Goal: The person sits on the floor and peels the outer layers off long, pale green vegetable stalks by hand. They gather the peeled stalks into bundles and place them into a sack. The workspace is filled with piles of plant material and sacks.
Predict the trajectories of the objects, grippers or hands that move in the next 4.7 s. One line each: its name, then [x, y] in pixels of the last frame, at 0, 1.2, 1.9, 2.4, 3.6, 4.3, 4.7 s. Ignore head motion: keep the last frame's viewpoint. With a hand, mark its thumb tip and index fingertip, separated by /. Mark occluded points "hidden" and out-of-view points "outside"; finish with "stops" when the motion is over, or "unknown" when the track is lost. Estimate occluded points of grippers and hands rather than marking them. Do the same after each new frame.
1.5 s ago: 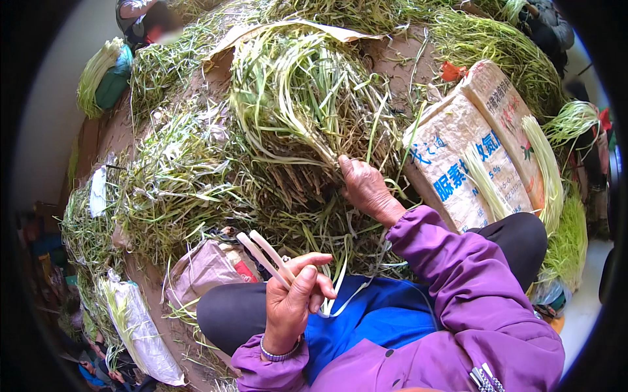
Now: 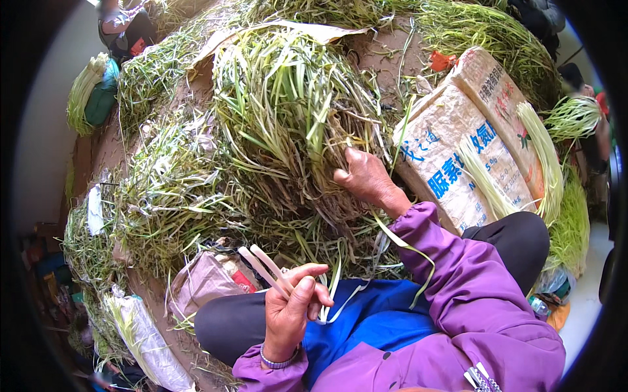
bunch of peeled pale stalks: [290, 291] [239, 343] [257, 320] [271, 309] [318, 297] [316, 298] [266, 296]
long pale green leafy stalk: hidden hidden [306, 161] [337, 169] [342, 283] [338, 275] [309, 251]
left hand: [306, 278]/[322, 265] [197, 323]/[212, 311] [252, 303]/[280, 286] [272, 281]/[288, 267] [322, 273]/[333, 269] [317, 270]/[320, 275] [221, 266]/[234, 280]
right hand: [338, 170]/[351, 163] [374, 151]/[379, 144] [329, 214]/[336, 208] [360, 202]/[362, 206] [373, 316]/[379, 298] [357, 259]/[352, 262] [511, 155]/[503, 160]

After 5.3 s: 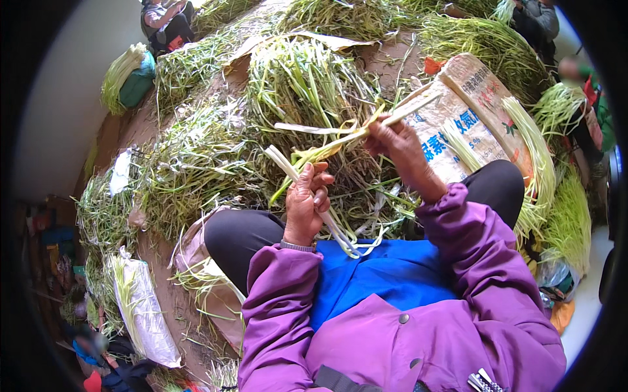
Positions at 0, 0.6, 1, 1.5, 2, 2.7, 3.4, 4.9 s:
bunch of peeled pale stalks: [312, 198] [313, 199] [311, 201] [310, 204] [322, 200] [319, 208] [266, 206] [309, 201]
long pale green leafy stalk: [348, 138] [322, 162] [322, 169] [322, 172] [337, 166] [338, 175] [260, 175] [326, 163]
left hand: [303, 166]/[320, 167] [322, 168]/[328, 166] [319, 169]/[320, 165] [320, 171]/[320, 168] [339, 181]/[342, 168] [339, 182]/[342, 175] [254, 168]/[261, 162] [312, 183]/[331, 178]
right hand: [375, 125]/[368, 124] [339, 158]/[338, 155] [338, 186]/[341, 184] [339, 187]/[346, 184] [350, 166]/[346, 171] [372, 144]/[364, 151] [423, 130]/[416, 119] [410, 80]/[401, 84]

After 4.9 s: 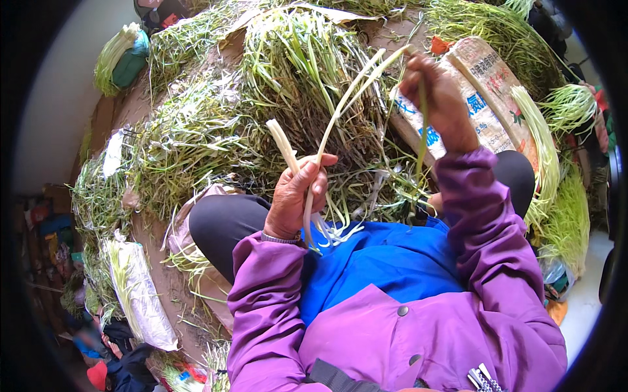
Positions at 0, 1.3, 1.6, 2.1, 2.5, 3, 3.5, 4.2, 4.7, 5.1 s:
bunch of peeled pale stalks: [304, 181] [259, 177] [281, 171] [299, 173] [269, 179] [266, 177] [265, 172] [292, 174] [271, 178] [244, 183]
long pale green leafy stalk: [325, 140] [255, 163] [273, 155] hidden hidden hidden hidden hidden hidden hidden
long pale green leafy stalk: [325, 92] [319, 87] [329, 94] [298, 111] [284, 143] [279, 139] [279, 132] [304, 145] [285, 159] [271, 160]
left hand: [308, 162]/[330, 157] [245, 145]/[255, 137] [285, 141]/[293, 138] [313, 145]/[313, 145] [270, 143]/[277, 143] [261, 141]/[267, 140] [262, 135]/[268, 137] [292, 142]/[304, 145] [254, 141]/[266, 142] [206, 150]/[218, 148]
right hand: [421, 55]/[411, 58] [331, 125]/[339, 123] [341, 130]/[349, 128] [327, 166]/[336, 159] [336, 164]/[337, 159] [343, 150]/[347, 146] [345, 151]/[345, 141] [326, 161]/[319, 159] [349, 181]/[348, 180] [404, 177]/[405, 177]

